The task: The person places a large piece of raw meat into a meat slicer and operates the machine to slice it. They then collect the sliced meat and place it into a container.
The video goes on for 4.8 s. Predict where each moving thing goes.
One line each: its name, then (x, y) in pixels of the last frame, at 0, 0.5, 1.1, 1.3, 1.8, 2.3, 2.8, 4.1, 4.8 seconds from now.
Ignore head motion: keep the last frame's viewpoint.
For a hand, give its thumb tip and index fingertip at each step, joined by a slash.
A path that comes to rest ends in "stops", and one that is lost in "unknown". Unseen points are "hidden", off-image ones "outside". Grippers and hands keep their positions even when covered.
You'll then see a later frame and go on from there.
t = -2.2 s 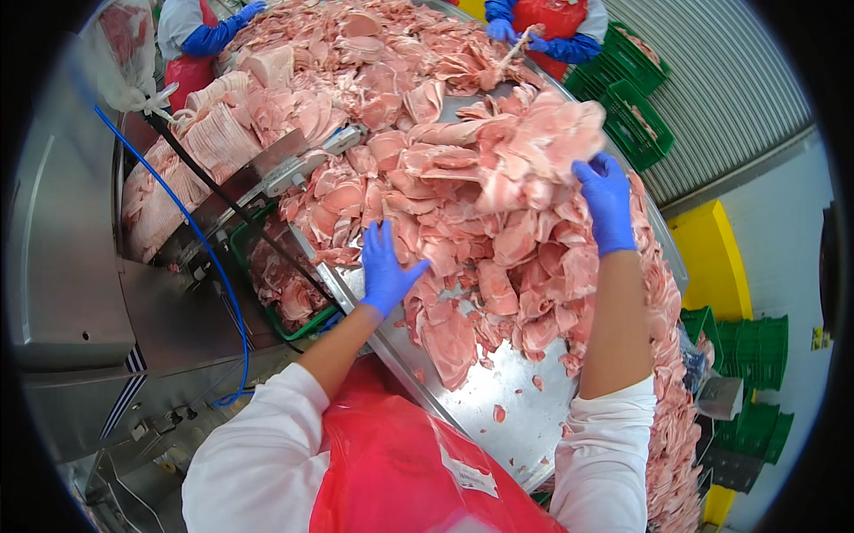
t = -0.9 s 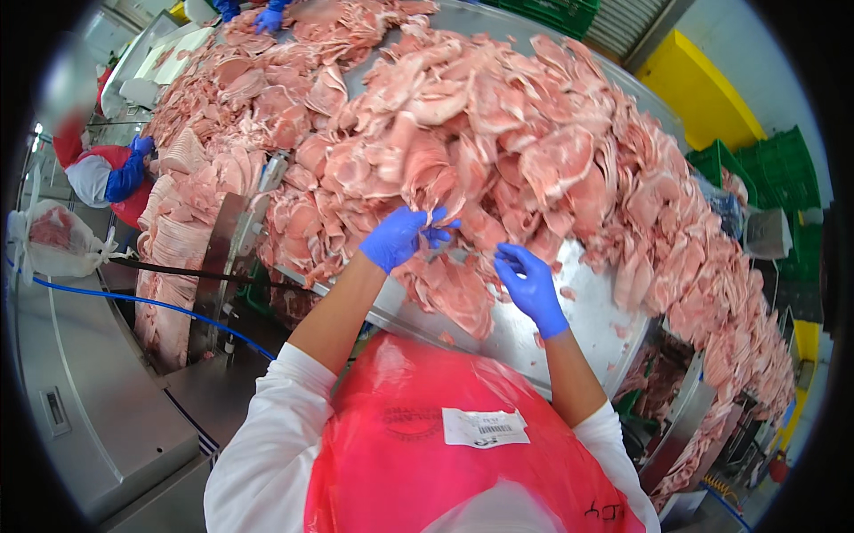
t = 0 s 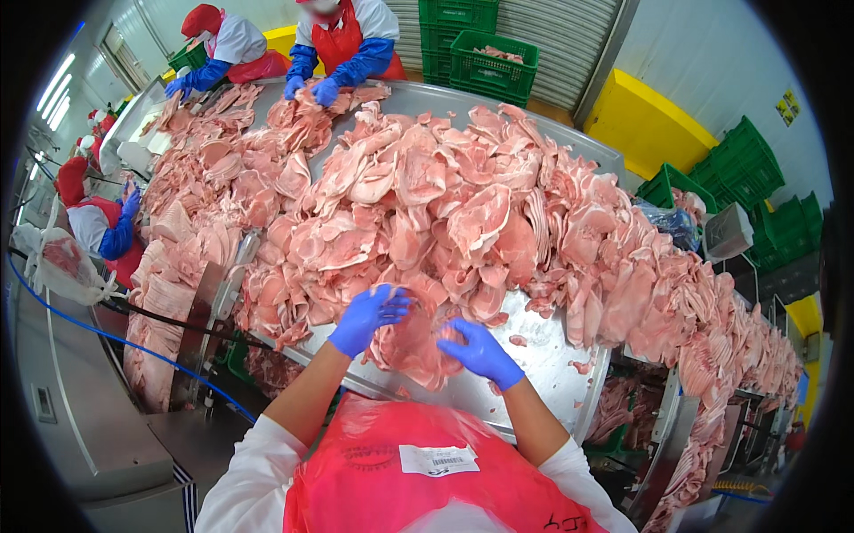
thin raw meat slice: (416, 333) (458, 201) hidden hidden hidden hidden hidden hidden hidden
bunch of raw meat slices: (340, 243) (340, 243) (340, 243) (331, 246) (319, 233) (263, 180) hidden hidden hidden
bunch of raw meat slices: hidden hidden hidden hidden hidden hidden hidden (446, 223) (368, 183)
left hand: (387, 291)/(401, 294) (302, 320)/(308, 322) (347, 291)/(301, 265) (342, 274)/(293, 265) (316, 245)/(323, 247) (248, 152)/(262, 153) (274, 161)/(276, 166) (402, 217)/(416, 223) (357, 182)/(360, 182)
right hand: (440, 345)/(445, 338) (462, 165)/(454, 167) (378, 262)/(393, 240) (371, 267)/(396, 250) (357, 246)/(380, 222) (286, 147)/(290, 139) (352, 120)/(355, 125) (480, 234)/(500, 225) (390, 201)/(402, 198)

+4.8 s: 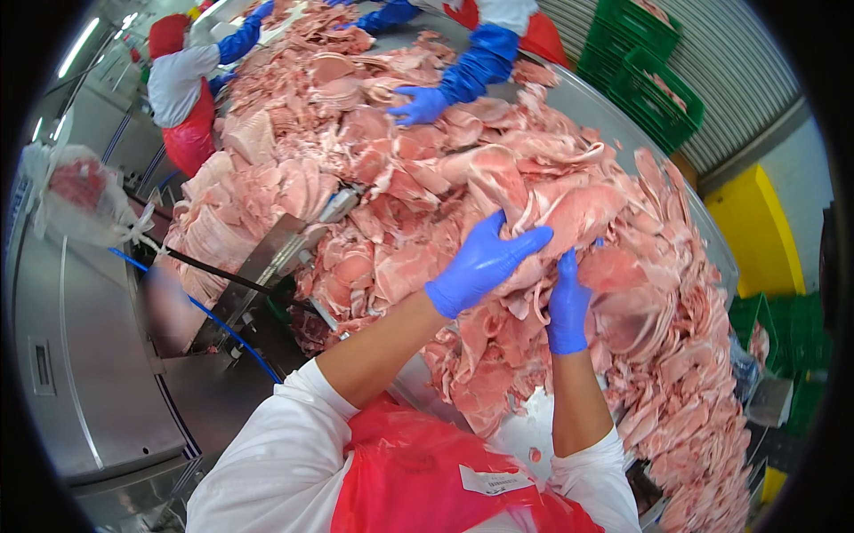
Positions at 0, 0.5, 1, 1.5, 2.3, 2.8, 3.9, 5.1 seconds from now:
bunch of raw meat slices: (540, 220) (359, 91) hidden hidden hidden hidden hidden hidden
stack of round meat slices: hidden hidden (568, 299) (538, 307) (533, 228) hidden hidden hidden
handful of raw meat slices: hidden hidden (511, 221) (490, 184) (322, 109) hidden hidden hidden
bunch of raw meat slices: hidden hidden hidden hidden hidden (498, 193) (541, 203) hidden
left hand: (543, 232)/(535, 218) (310, 25)/(317, 40) (533, 259)/(487, 205) (505, 215)/(493, 200) (331, 117)/(340, 100) (324, 97)/(326, 86) (523, 193)/(517, 192) (505, 258)/(481, 213)
right hand: (552, 251)/(560, 245) (375, 23)/(379, 36) (579, 268)/(612, 251) (546, 297)/(574, 280) (589, 227)/(591, 217) (399, 44)/(401, 53) (571, 240)/(558, 234) (528, 322)/(556, 303)

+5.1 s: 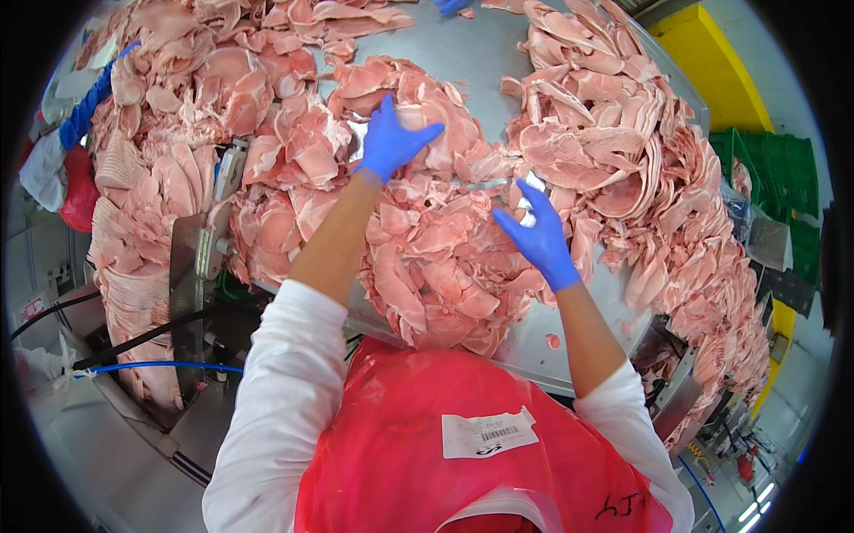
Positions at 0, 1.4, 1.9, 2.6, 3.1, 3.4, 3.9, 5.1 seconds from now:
bunch of raw meat slices: (440, 233) (440, 233) (458, 234) (382, 124) hidden hidden hidden hidden
left hand: (440, 141)/(394, 100) (157, 88)/(161, 81) (438, 214)/(389, 175) (378, 135)/(371, 120) (123, 69)/(136, 56) (279, 213)/(244, 216) (365, 211)/(310, 200) (357, 190)/(343, 176)
right hand: (495, 207)/(520, 174) (258, 11)/(271, 19) (533, 284)/(554, 277) (421, 101)/(420, 81) outside (453, 218)/(460, 180) (333, 79)/(351, 26) (411, 187)/(410, 169)

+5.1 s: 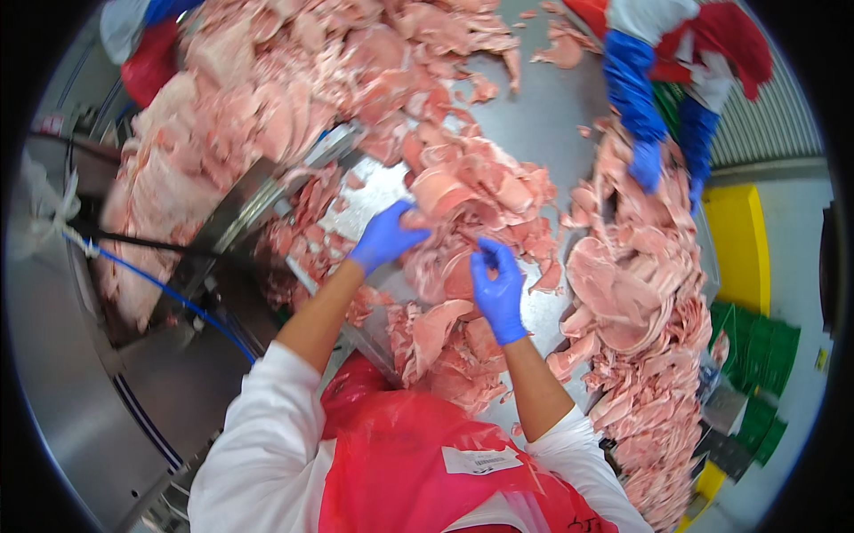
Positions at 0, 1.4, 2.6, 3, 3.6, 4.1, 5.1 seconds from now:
handful of raw meat slices: (440, 253) (799, 403) hidden hidden hidden hidden hidden
bunch of raw meat slices: (474, 187) (474, 187) (467, 171) (442, 52) hidden hidden hidden
small raw meat piece: hidden hidden hidden (430, 258) (453, 235) (419, 278) hidden
small raw meat piece: hidden hidden hidden hidden hidden (553, 369) (686, 366)
left hand: (424, 233)/(414, 213) (309, 268)/(301, 242) (466, 189)/(460, 182) (430, 20)/(439, 14) (460, 252)/(441, 226) (396, 314)/(373, 270) (550, 318)/(575, 264)

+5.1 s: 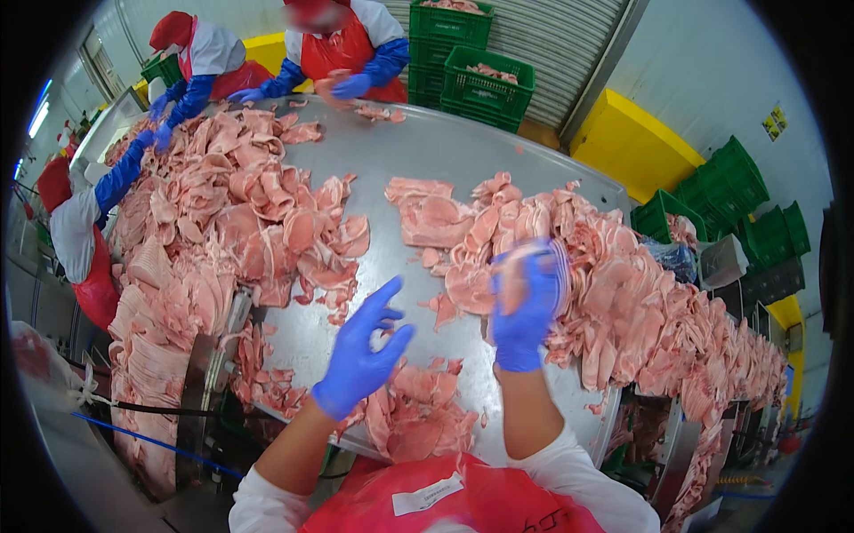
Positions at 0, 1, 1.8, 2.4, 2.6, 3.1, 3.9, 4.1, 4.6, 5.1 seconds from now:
small heap of meat scraps: (416, 413) (416, 404) (249, 239) (257, 226) (254, 220) (256, 211) stops
fatty strip of meat: hidden hidden hidden (328, 249) (329, 249) (405, 282) (408, 295) (488, 285) (440, 69) hidden
left hand: (402, 333)/(390, 286) (400, 408)/(372, 389) (209, 210)/(205, 206) (297, 249)/(282, 216) (289, 241)/(279, 212) (371, 304)/(360, 271) (356, 268)/(366, 239) (359, 263)/(359, 235) (357, 352)/(351, 328) (354, 318)/(345, 295)
right hand: (529, 265)/(535, 255) (446, 414)/(455, 395) (239, 180)/(246, 188) (327, 256)/(330, 244) (333, 250)/(335, 248) (418, 289)/(422, 291) (422, 309)/(426, 293) (474, 302)/(477, 291) (497, 82)/(486, 81) (421, 354)/(417, 347)

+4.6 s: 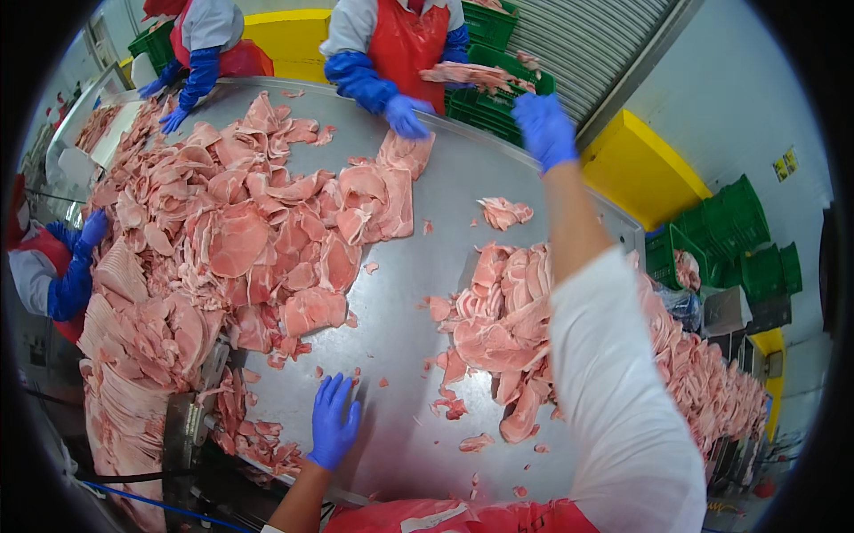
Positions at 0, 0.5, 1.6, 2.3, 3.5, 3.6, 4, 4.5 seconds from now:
large bunch of meat slices: (500, 320) (500, 320) (500, 320) (466, 325) (237, 266) (224, 259) (227, 241) (227, 241)
loose flat meat slices: hidden hidden hidden hidden (379, 418) (379, 418) (386, 410) (334, 347)
left hand: (356, 404)/(349, 379) (354, 369)/(344, 343) (321, 238)/(293, 224) (436, 304)/(432, 306) (213, 184)/(214, 173) (204, 187)/(196, 177) (424, 443)/(414, 398) (319, 374)/(308, 336)
right hand: (544, 104)/(532, 100) (427, 410)/(423, 401) (506, 441)/(512, 423) (466, 310)/(489, 285) (254, 175)/(251, 174) (245, 164)/(245, 157) (463, 385)/(472, 364) (335, 330)/(363, 285)

